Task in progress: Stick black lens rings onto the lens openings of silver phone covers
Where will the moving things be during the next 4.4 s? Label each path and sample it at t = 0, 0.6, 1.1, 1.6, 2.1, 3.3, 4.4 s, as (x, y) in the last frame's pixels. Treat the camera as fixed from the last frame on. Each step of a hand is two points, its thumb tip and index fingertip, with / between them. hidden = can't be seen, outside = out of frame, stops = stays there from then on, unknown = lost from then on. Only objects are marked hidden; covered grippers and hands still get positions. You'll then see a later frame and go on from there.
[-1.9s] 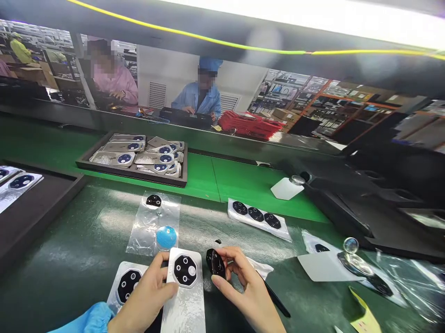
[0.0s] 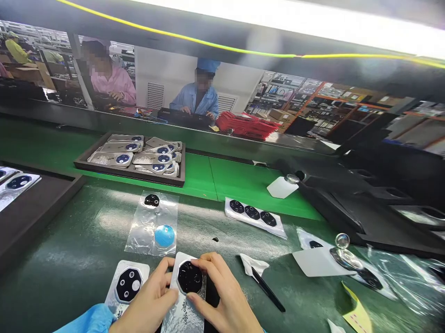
silver phone cover: (185, 297) (186, 298) (183, 299) (181, 304) (180, 309) (176, 306) (185, 316)
black lens ring: (190, 277) (190, 278) (189, 278) (187, 284) (186, 286) (182, 279) (189, 288)
left hand: (182, 296)/(186, 269) (185, 291)/(186, 267) (181, 278)/(186, 269) (182, 272)/(183, 282) (181, 274)/(182, 281) (192, 289)/(186, 267) (187, 276)/(188, 278)
right hand: (196, 292)/(190, 268) (197, 293)/(190, 268) (188, 294)/(190, 270) (183, 303)/(190, 280) (177, 303)/(191, 281) (197, 268)/(187, 260) (198, 269)/(193, 266)

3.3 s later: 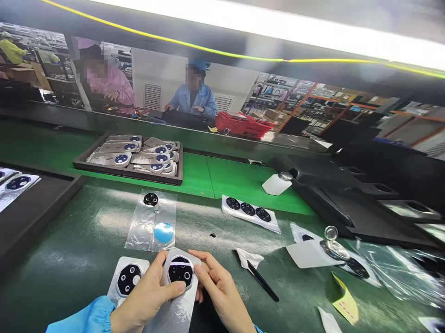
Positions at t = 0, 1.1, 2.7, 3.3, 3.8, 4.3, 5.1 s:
silver phone cover: (176, 295) (184, 303) outside outside outside outside hidden
black lens ring: (181, 272) (188, 280) outside outside outside outside hidden
silver phone cover: (124, 291) (124, 291) (124, 291) (124, 291) (127, 308) (126, 310) (170, 282)
black lens ring: (150, 199) (150, 199) (150, 199) (151, 201) (149, 202) (150, 202) (196, 244)
left hand: (190, 281)/(185, 261) (186, 269)/(187, 271) outside (103, 319)/(107, 283) (125, 321)/(127, 274) (119, 328)/(127, 279) (166, 271)/(170, 250)
right hand: (195, 262)/(186, 255) (197, 262)/(192, 260) (179, 258)/(175, 254) (146, 203)/(151, 196) (144, 204)/(148, 196) (143, 204)/(146, 197) (192, 255)/(191, 231)

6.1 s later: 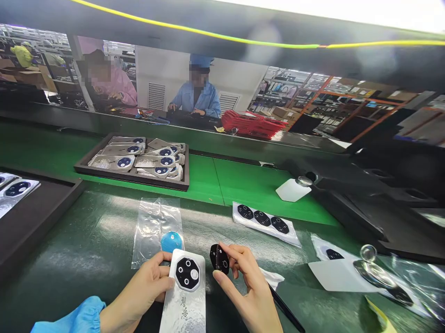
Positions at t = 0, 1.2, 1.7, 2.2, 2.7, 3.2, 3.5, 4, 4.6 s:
silver phone cover: (185, 295) (184, 296) (185, 296) (184, 296) (184, 296) (184, 297) (184, 297) (185, 298) (186, 305)
black lens ring: (219, 259) (216, 261) (217, 261) (216, 261) (215, 261) (216, 262) (216, 262) (216, 262) (192, 283)
left hand: (183, 281)/(183, 262) (184, 278)/(185, 262) (182, 281)/(184, 263) (183, 281)/(184, 263) (183, 279)/(184, 261) (183, 280)/(184, 263) (183, 280)/(184, 263) (183, 281)/(184, 263) (187, 291)/(189, 269)
right hand: (217, 268)/(217, 244) (216, 268)/(216, 246) (216, 268)/(216, 246) (215, 268)/(215, 246) (215, 268)/(214, 246) (215, 268)/(214, 246) (215, 269)/(214, 246) (215, 268)/(215, 246) (195, 296)/(192, 266)

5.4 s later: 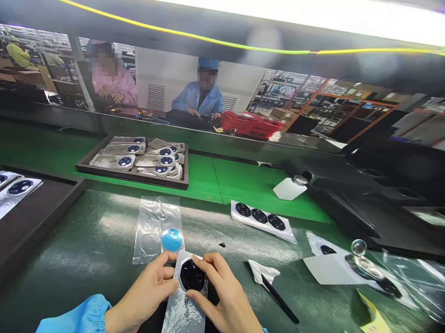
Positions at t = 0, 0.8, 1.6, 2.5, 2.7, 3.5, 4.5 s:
silver phone cover: (186, 297) (188, 300) (178, 308) (174, 306) (174, 307) (169, 299) (168, 304)
black lens ring: (193, 276) (193, 277) (184, 280) (183, 279) (183, 279) (178, 272) (180, 274)
left hand: (188, 282)/(189, 262) (190, 285)/(193, 267) (182, 267)/(184, 262) (186, 277)/(186, 265) (186, 277)/(187, 265) (179, 265)/(179, 261) (188, 285)/(190, 265)
right hand: (194, 288)/(192, 262) (194, 291)/(189, 264) (184, 294)/(184, 260) (187, 290)/(185, 274) (186, 291)/(186, 276) (198, 267)/(190, 254) (198, 268)/(192, 260)

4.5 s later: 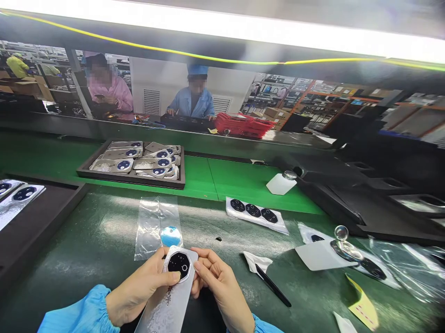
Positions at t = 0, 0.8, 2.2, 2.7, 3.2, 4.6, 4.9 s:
silver phone cover: (169, 292) (176, 294) outside outside hidden hidden hidden
black lens ring: (179, 265) (182, 267) outside outside hidden hidden hidden
left hand: (186, 273)/(188, 257) (183, 277)/(182, 261) outside outside outside (141, 208)/(139, 206) (141, 209)/(139, 205)
right hand: (195, 259)/(190, 253) (191, 261)/(185, 266) unknown

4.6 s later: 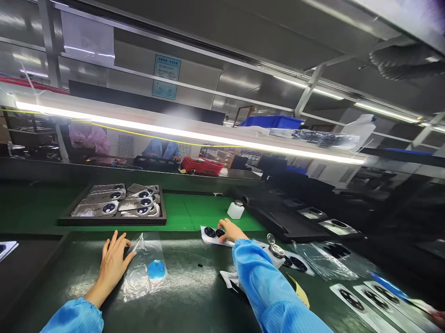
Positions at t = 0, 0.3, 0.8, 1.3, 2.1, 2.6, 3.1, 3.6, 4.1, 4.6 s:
clear sheet of black lens rings: (220, 233) (220, 234) (221, 232) (198, 248) (141, 302) (144, 301) (140, 305) (128, 332) (120, 314) (141, 295)
clear plastic bag with blue disc: (145, 265) (145, 265) (145, 265) (145, 265) (145, 265) (145, 265) hidden hidden hidden (121, 264)
left hand: (132, 250)/(129, 248) (132, 251)/(129, 248) (128, 250)/(126, 253) (122, 239)/(121, 226) (147, 259)/(148, 258) (146, 260)/(147, 261) (138, 259)/(141, 264) (142, 262)/(144, 270) (135, 251)/(133, 256) (135, 281)/(138, 264)
right hand: (216, 232)/(217, 227) (215, 231)/(216, 228) (215, 232)/(216, 228) (194, 229)/(192, 237) (156, 279)/(146, 275) (156, 282)/(146, 276) (156, 282)/(145, 275) (147, 269)/(145, 269) (151, 255)/(154, 250) (169, 243)/(169, 244)

